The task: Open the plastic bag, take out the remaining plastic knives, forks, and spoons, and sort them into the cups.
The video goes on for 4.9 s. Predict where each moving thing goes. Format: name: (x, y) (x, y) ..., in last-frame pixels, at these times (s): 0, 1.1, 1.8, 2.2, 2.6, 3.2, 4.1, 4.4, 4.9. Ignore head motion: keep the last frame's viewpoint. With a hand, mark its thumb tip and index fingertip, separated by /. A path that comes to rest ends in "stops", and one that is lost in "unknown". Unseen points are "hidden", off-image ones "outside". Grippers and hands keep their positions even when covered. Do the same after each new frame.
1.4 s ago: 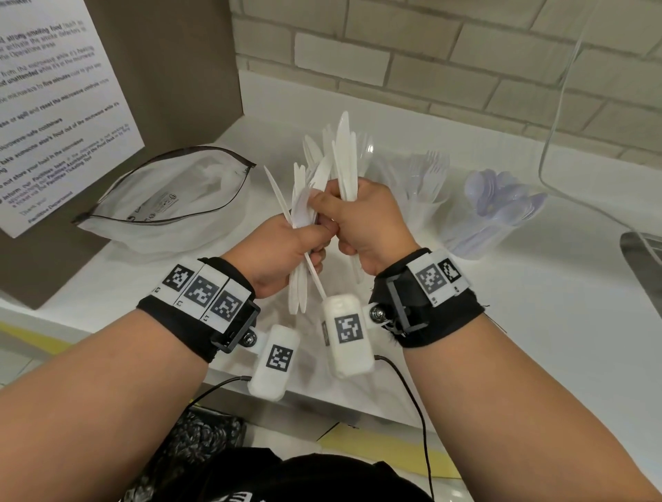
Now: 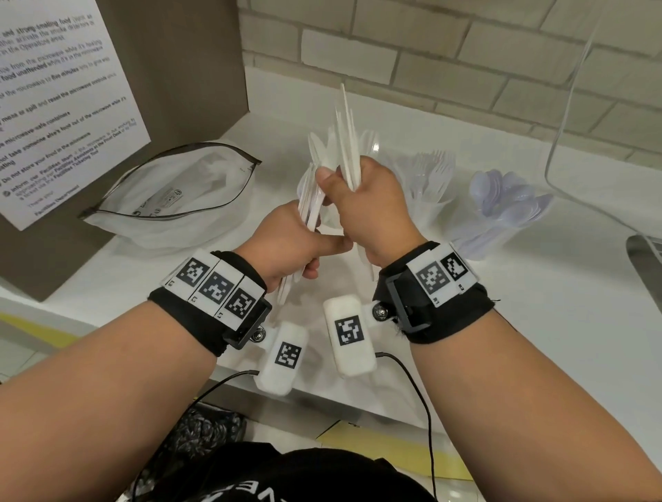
bunch of white plastic knives: (351, 166) (351, 168) (374, 127) (380, 73) (339, 166) hidden hidden hidden hidden
bunch of white plastic forks: (306, 207) (303, 193) (289, 195) (264, 185) (274, 192) (335, 209) (386, 226) (472, 129) (415, 193)
left hand: (352, 240)/(343, 214) (339, 224)/(336, 202) (326, 213)/(304, 218) (297, 197)/(268, 209) (300, 213)/(274, 218) (343, 222)/(356, 232) (403, 215)/(407, 244) (384, 211)/(390, 226) (310, 244)/(302, 219)
right hand: (319, 169)/(328, 183) (323, 177)/(321, 187) (351, 137)/(346, 140) (364, 75)/(382, 59) (338, 122)/(351, 110) (374, 154)/(363, 137) (383, 180)/(398, 189) (486, 83)/(495, 94) (431, 140)/(438, 155)

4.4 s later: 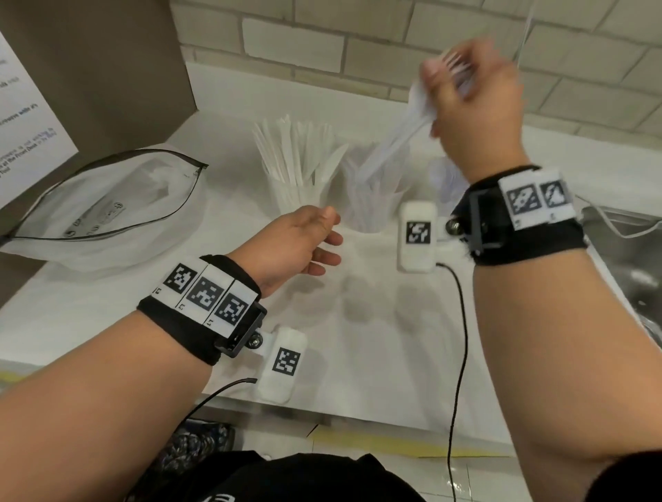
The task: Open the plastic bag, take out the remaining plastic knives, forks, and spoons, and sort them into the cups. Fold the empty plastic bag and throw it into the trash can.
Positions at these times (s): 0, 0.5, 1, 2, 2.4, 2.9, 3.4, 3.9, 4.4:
bunch of white plastic forks: (414, 116) (371, 185) hidden hidden hidden hidden hidden hidden hidden
translucent plastic zip bag: (112, 209) (112, 209) (125, 209) (241, 247) (280, 238) (283, 237) (292, 219) (281, 206) (281, 224)
left hand: (335, 208)/(345, 222) (262, 250)/(252, 224) (204, 237)/(174, 222) (215, 207)/(244, 215) (166, 220)/(76, 192) (259, 253)/(250, 223) (201, 234)/(178, 197) (282, 214)/(283, 224) (260, 229)/(239, 184)
right hand: (422, 66)/(433, 78) (380, 129)/(390, 143) (364, 146)/(369, 130) (252, 212)/(274, 189) (396, 202)/(389, 210) (340, 260)/(353, 192) (395, 221)/(394, 177) (320, 280)/(263, 248) (311, 250)/(319, 225)

